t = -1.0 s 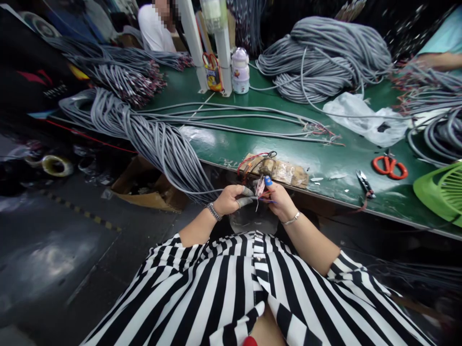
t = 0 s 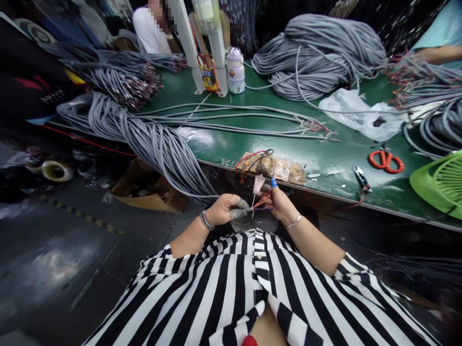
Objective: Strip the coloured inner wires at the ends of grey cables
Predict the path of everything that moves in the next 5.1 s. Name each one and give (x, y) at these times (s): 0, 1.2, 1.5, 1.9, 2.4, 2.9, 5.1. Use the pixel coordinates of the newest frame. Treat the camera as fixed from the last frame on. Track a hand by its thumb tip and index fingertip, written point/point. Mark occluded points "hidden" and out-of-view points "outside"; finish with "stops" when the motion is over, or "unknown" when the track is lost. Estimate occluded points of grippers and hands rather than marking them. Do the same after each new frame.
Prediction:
grey cable with coloured inner wires: (247, 210) (250, 198) (248, 205) (226, 210) (233, 213) (224, 220) hidden
grey cable with coloured inner wires: (271, 133) (271, 133) (271, 133) (271, 133) (271, 133) (271, 133) (233, 225)
left hand: (248, 216)/(248, 213) (254, 203)/(251, 200) (250, 211)/(248, 208) (229, 212)/(229, 215) (232, 214)/(232, 218) (234, 173)/(236, 167) (238, 226)/(234, 227)
right hand: (272, 176)/(263, 192) (263, 173)/(256, 188) (269, 176)/(257, 190) (262, 190)/(252, 201) (253, 204)/(258, 209) (320, 155)/(308, 164) unknown

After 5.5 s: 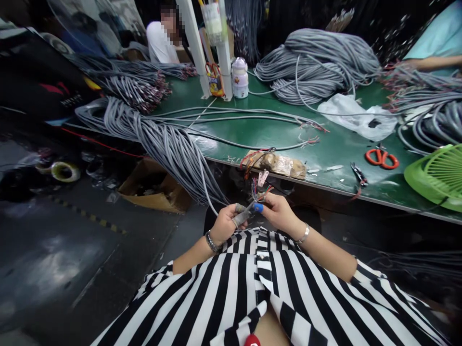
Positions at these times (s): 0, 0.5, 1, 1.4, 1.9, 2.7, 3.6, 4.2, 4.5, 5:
grey cable with coloured inner wires: (247, 210) (248, 200) (224, 203) (226, 207) (232, 214) (240, 221) (243, 215) (239, 211) (234, 209) (235, 214)
left hand: (253, 216)/(246, 216) (252, 198)/(248, 201) (228, 198)/(232, 210) (229, 204)/(231, 218) (237, 217)/(236, 224) (247, 228)/(243, 230) (245, 218)/(245, 218) (245, 209)/(244, 210) (237, 209)/(239, 212) (236, 216)/(236, 221)
right hand: (254, 205)/(255, 207) (255, 211)/(262, 218) (245, 203)/(242, 193) (233, 203)/(233, 190) (235, 203)/(236, 197) (233, 203)/(234, 198) (251, 204)/(254, 199) (249, 223)/(241, 219) (265, 212)/(259, 201) (249, 215)/(243, 213)

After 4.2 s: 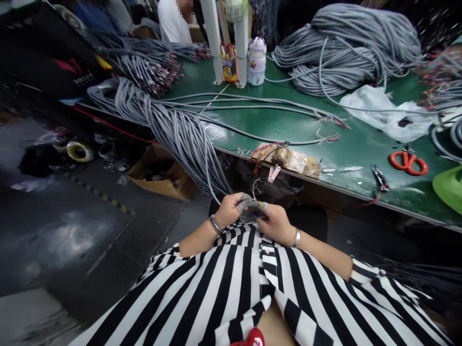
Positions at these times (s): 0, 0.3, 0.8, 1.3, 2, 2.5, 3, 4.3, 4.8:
grey cable with coloured inner wires: (247, 206) (242, 203) (243, 209) (249, 207) (255, 204) (256, 183) (264, 184) (259, 200) (255, 203)
left hand: (253, 205)/(251, 205) (245, 204)/(246, 207) (244, 211)/(242, 216) (252, 209)/(253, 211) (256, 205)/(255, 207) (258, 184)/(257, 186) (266, 184)/(263, 188) (262, 200)/(260, 204) (255, 205)/(254, 205)
right hand: (255, 219)/(248, 214) (275, 210)/(269, 198) (257, 211)/(251, 209) (283, 183)/(283, 183) (274, 183)/(279, 191) (279, 164)/(271, 176) (280, 161)/(275, 176) (289, 171)/(277, 182) (271, 192)/(271, 204)

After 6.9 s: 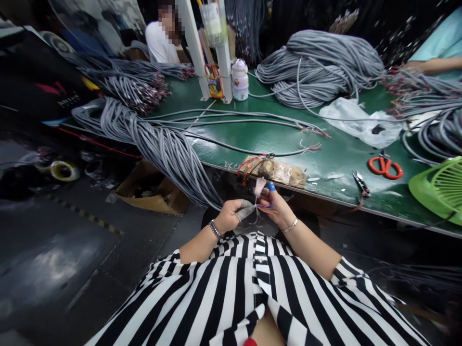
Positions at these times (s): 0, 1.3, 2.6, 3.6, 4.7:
grey cable with coloured inner wires: (251, 207) (250, 209) (246, 201) (244, 218) (249, 200)
left hand: (252, 209)/(253, 210) (250, 212)/(252, 212) (243, 203)/(245, 199) (240, 219)/(241, 218) (249, 203)/(248, 202)
right hand: (267, 182)/(259, 194) (261, 214)/(257, 196) (279, 189)/(277, 203) (265, 196)/(271, 200) (263, 174)/(259, 185)

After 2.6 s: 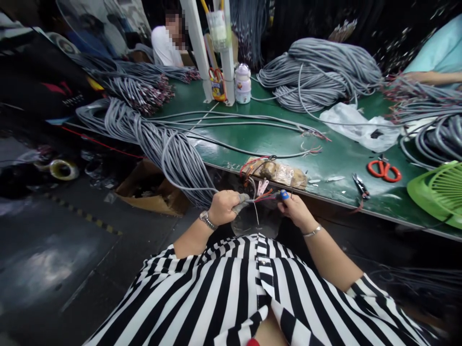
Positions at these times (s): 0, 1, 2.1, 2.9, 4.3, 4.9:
grey cable with coloured inner wires: (249, 201) (246, 218) (251, 200) (249, 224) (252, 201) hidden
left hand: (246, 203)/(247, 200) (243, 219)/(243, 219) (252, 203)/(250, 203) (245, 226)/(248, 222) (253, 205)/(252, 203) (227, 214)/(230, 205)
right hand: (282, 190)/(279, 204) (267, 197)/(273, 201) (265, 175)/(261, 186) (276, 184)/(264, 195) (270, 177)/(265, 192) (277, 194)/(276, 198)

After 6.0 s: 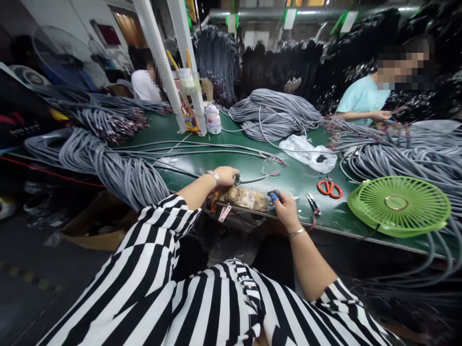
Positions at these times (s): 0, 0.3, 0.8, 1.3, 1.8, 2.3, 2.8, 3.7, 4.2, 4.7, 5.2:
grey cable with coloured inner wires: (244, 182) (243, 181) (225, 182) (213, 177) (223, 243) (201, 250) (206, 242) (211, 240) (202, 227) (204, 237) (191, 228)
left hand: (231, 182)/(237, 179) (231, 180)/(238, 178) (215, 184)/(217, 182) (212, 179)/(211, 177) (225, 246)/(225, 246) (207, 256)/(206, 255) (210, 249)/(209, 247) (215, 246)/(214, 244) (204, 228)/(204, 230) (207, 243)/(207, 243) (199, 227)/(200, 228)
right hand: (271, 195)/(272, 201) (270, 196)/(271, 201) (270, 199)/(272, 204) (271, 197)/(272, 202) (272, 197)/(271, 198) (217, 245)/(215, 238) (215, 239)/(221, 245) (220, 240)/(221, 243) (221, 263)/(235, 270) (219, 240)/(221, 228) (208, 274)/(216, 280)

